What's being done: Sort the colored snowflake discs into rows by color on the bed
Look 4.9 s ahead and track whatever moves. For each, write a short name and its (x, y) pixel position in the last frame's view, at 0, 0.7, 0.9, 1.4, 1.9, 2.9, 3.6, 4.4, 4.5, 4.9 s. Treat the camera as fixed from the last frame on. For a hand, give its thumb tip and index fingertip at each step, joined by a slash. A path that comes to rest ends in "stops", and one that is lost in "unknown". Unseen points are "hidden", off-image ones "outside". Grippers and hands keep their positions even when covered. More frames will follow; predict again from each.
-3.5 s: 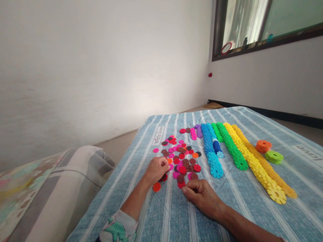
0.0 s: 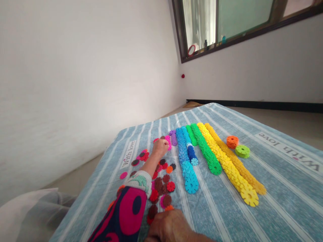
orange snowflake disc: hidden hidden hidden hidden hidden (128, 204) (126, 201) (127, 195) (130, 198) (150, 213)
left hand: (167, 146)/(170, 148) (158, 157)/(160, 158) (148, 173)/(151, 175) (131, 207)/(133, 210) unknown
right hand: outside outside outside outside outside outside outside (154, 241)/outside (155, 239)/outside (160, 223)/(159, 197)

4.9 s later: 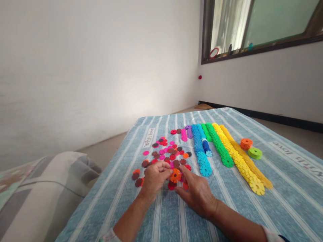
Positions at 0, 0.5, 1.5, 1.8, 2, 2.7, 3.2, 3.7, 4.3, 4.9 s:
orange snowflake disc: (175, 175) (181, 179) (247, 137) (245, 138) stops
left hand: (174, 170)/(172, 170) (179, 174)/(177, 175) (180, 176)/(179, 182) (180, 176)/(179, 183) (180, 176)/(179, 182) (170, 171)/(173, 174) (173, 173)/(176, 170) (173, 175)/(176, 169) (173, 172)/(175, 171) (171, 169)/(173, 173)
right hand: (178, 187)/(178, 169) (181, 184)/(181, 180) (245, 139)/(246, 136) (243, 140)/(246, 139) (243, 139)/(247, 135) (191, 177)/(190, 175) (191, 178)/(193, 181) (191, 179)/(194, 184) (189, 181)/(185, 181) (189, 181)/(186, 181)

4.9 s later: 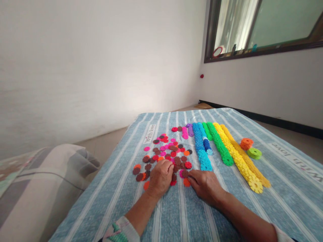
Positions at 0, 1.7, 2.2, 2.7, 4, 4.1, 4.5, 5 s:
brown snowflake disc: hidden hidden (179, 159) (178, 160) (179, 127) stops
left hand: (172, 165)/(173, 169) (177, 162)/(175, 164) (177, 158)/(176, 161) (178, 161)/(176, 161) (176, 128)/(179, 127) (175, 127)/(178, 127) (173, 142)/(174, 144) (180, 162)/(179, 165)

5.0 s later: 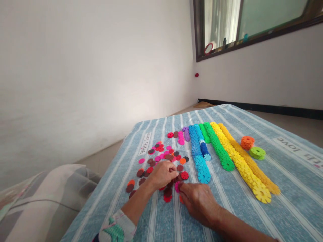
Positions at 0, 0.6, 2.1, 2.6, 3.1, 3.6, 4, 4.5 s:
red snowflake disc: (184, 176) (185, 175) (167, 192) (168, 194) (169, 196) (168, 197) (165, 198) (168, 196)
left hand: (176, 173)/(176, 176) (184, 178)/(183, 177) (166, 191)/(168, 192) (168, 200)/(168, 194) (168, 204)/(167, 197) (166, 206)/(162, 201) (164, 204)/(162, 201) (167, 201)/(168, 199)

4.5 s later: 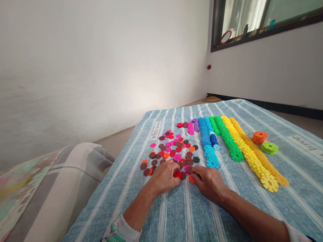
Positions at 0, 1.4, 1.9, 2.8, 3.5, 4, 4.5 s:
red snowflake disc: (177, 175) (174, 176) (172, 165) (171, 166) (174, 138) (179, 122) (179, 125)
left hand: (176, 178)/(177, 177) (171, 178)/(173, 180) (173, 168)/(172, 169) (170, 169)/(169, 170) (173, 140)/(173, 140) (179, 124)/(178, 125) (175, 121)/(173, 122)

